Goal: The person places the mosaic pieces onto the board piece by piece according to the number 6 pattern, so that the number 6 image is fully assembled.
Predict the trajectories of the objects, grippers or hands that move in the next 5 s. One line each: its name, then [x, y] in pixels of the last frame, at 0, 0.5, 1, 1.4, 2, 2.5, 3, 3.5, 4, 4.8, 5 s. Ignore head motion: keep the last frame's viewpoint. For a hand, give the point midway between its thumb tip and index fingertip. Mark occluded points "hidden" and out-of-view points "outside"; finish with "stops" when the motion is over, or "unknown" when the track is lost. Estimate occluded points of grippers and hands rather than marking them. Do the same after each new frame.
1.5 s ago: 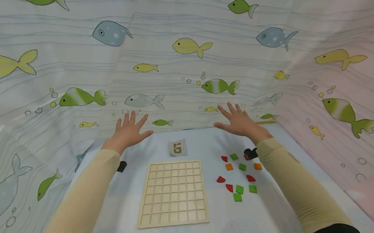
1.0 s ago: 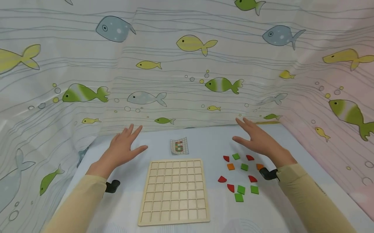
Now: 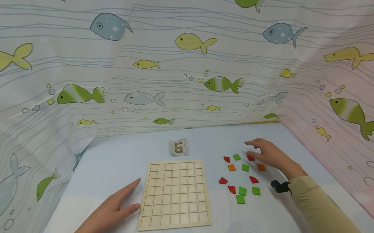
red quarter-circle tile: [251, 158] [251, 158] [250, 157] [250, 157] [236, 152] [216, 158] [202, 165] [187, 170] [183, 171] stops
left hand: [136, 193] [138, 205] [141, 211] stops
right hand: [244, 150] [246, 155] [247, 159] [247, 160] [233, 156] [212, 162] [197, 169] [184, 173] [179, 176] [181, 175] [189, 175]

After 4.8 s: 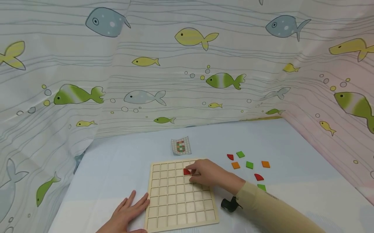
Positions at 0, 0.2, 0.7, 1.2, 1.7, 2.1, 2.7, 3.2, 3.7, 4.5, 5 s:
orange square tile: [265, 164] [265, 164] [265, 164] [265, 164] [265, 164] [267, 163] [264, 163] [243, 159] [211, 158] [182, 171] [180, 173]
right hand: [184, 176] [193, 175] [224, 173] [247, 167] [265, 164] [264, 165] [262, 166] [241, 162] [207, 161] [178, 173] [176, 175]

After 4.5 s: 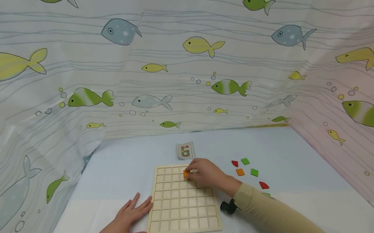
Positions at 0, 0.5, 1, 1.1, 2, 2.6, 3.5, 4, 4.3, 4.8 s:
red quarter-circle tile: [242, 194] [242, 194] [242, 194] [242, 194] [242, 194] [242, 194] [242, 194] [238, 195] [238, 196] [233, 191]
right hand: [182, 176] [180, 178] [178, 179] [178, 179] [196, 171] [225, 171] [239, 192] [235, 196] [235, 198] [232, 194]

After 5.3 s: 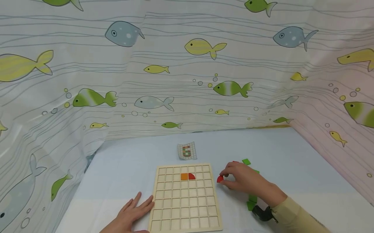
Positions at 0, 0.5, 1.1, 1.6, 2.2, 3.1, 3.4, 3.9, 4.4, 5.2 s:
red quarter-circle tile: [220, 179] [206, 174] [188, 174] [178, 176] stops
right hand: [218, 182] [202, 177] [185, 177] [176, 178] [174, 181] [176, 180] [183, 176] [212, 175] [233, 183] [247, 199]

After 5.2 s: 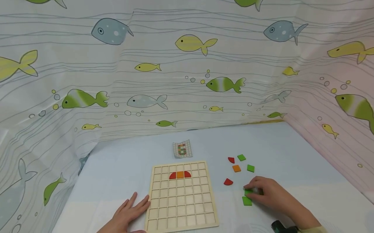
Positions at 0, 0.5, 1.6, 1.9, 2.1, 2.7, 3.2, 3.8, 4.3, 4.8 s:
green square tile: [248, 192] [248, 190] [239, 182] [227, 177] [216, 175] [189, 178] [177, 182] [172, 185] stops
right hand: [242, 194] [244, 192] [236, 185] [224, 181] [213, 179] [185, 181] [173, 185] [167, 187] stops

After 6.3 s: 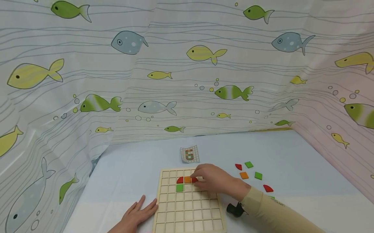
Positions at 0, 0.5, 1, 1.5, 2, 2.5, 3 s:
orange square tile: [244, 175] [244, 175] [244, 175] [244, 175] [244, 175] [240, 173] [223, 174]
right hand: [189, 183] [212, 176] [229, 173] [240, 176] [241, 179] [237, 176] [220, 176]

